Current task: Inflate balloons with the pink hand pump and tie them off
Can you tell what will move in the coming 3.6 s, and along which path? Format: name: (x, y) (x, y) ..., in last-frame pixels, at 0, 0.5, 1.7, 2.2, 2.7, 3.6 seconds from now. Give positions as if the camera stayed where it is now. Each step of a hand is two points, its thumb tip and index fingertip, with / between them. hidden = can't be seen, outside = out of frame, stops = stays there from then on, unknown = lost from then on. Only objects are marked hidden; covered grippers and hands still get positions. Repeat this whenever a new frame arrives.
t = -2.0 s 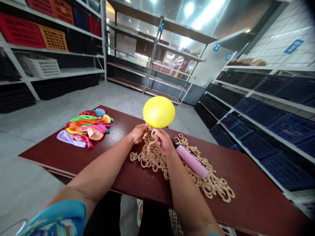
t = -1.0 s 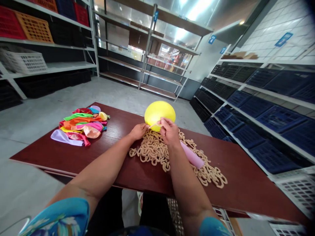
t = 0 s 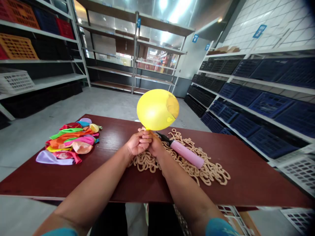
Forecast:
yellow balloon: (157, 109) (155, 109) (150, 118) stops
beige string piece: (143, 129) (144, 130) (145, 134) (148, 133) stops

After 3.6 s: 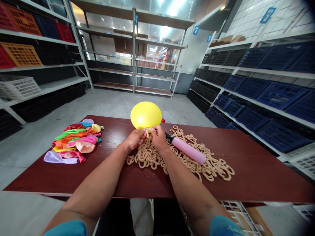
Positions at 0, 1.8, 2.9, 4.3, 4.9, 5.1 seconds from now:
yellow balloon: (146, 115) (140, 107) (151, 119) stops
peach balloon: (85, 147) (85, 147) (85, 147) (151, 132) (139, 134) (136, 135)
pink hand pump: (187, 149) (187, 149) (187, 149) (187, 149) (187, 149) (181, 146)
left hand: (148, 129)/(145, 135) (146, 114)/(141, 116) (81, 141)/(75, 147) (147, 128)/(149, 140) (139, 128)/(141, 127) (137, 127)/(139, 126)
right hand: (153, 129)/(152, 130) (146, 136)/(144, 134) (145, 137)/(144, 137) (150, 131)/(151, 133) (162, 134)/(163, 129) (184, 151)/(189, 146)

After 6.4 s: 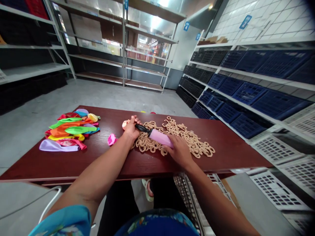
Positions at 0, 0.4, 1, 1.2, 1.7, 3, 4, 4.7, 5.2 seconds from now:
peach balloon: (125, 125) (125, 122) hidden hidden hidden (99, 124) (80, 90) (84, 76) (112, 86)
pink hand pump: (159, 137) (159, 135) (162, 138) (164, 140) (163, 140) (145, 121) (162, 120) (171, 114) (173, 115)
left hand: (134, 114)/(135, 116) (131, 113)/(135, 116) (135, 117)/(135, 115) (137, 118)/(137, 116) (138, 119)/(138, 115) (101, 109)/(111, 116) (100, 84)/(105, 95) (111, 73)/(113, 84) (134, 86)/(134, 97)
right hand: (165, 145)/(167, 135) (161, 141)/(163, 130) (226, 184)/(233, 180) (207, 189)/(209, 179) (206, 189)/(204, 179) (151, 128)/(151, 120) (152, 127)/(155, 121) (156, 122)/(157, 115) (154, 123)/(157, 118)

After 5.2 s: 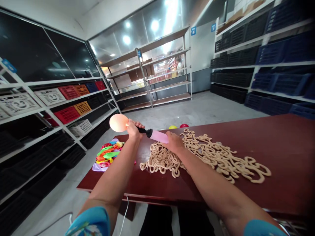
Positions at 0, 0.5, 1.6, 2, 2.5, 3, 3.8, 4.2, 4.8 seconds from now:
peach balloon: (119, 123) (101, 120) (97, 123) (118, 127) (90, 121) (120, 117) (108, 118) (114, 117) (106, 120)
left hand: (131, 118)/(133, 125) (118, 115)/(119, 122) (115, 118)/(116, 124) (133, 122)/(134, 129) (112, 116)/(114, 120) (140, 124)/(137, 122) (131, 126)/(128, 126) (135, 126)/(132, 126) (130, 128)/(127, 127)

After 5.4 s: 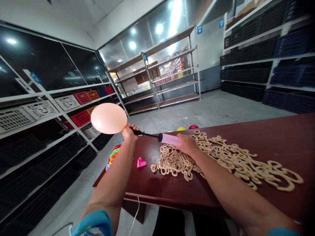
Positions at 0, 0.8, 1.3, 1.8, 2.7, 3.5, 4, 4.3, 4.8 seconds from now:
peach balloon: (109, 119) (123, 118) (113, 118) (121, 119) (127, 117) (125, 122) (98, 120) (112, 117) (117, 120)
left hand: (132, 125)/(130, 126) (144, 127)/(142, 129) (136, 127)/(133, 128) (144, 128)/(142, 130) (147, 128)/(145, 130) (149, 130)/(146, 131) (128, 125)/(125, 126) (137, 127)/(135, 129) (141, 129)/(138, 131)

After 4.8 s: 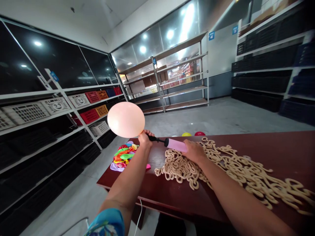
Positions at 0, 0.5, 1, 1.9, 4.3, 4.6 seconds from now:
peach balloon: (126, 120) (118, 121) (125, 121) (130, 122) (156, 122) (169, 119)
pink hand pump: (175, 145) (176, 145) (174, 146) (173, 146) (222, 164) (222, 164)
left hand: (148, 131)/(145, 132) (143, 131)/(141, 131) (146, 132)/(144, 133) (152, 133)/(149, 134) (171, 148)/(168, 150) (178, 156)/(176, 160)
right hand: (184, 150)/(185, 145) (184, 151)/(186, 146) (182, 151)/(184, 146) (183, 150)/(184, 146) (165, 157)/(164, 148) (169, 153)/(168, 148)

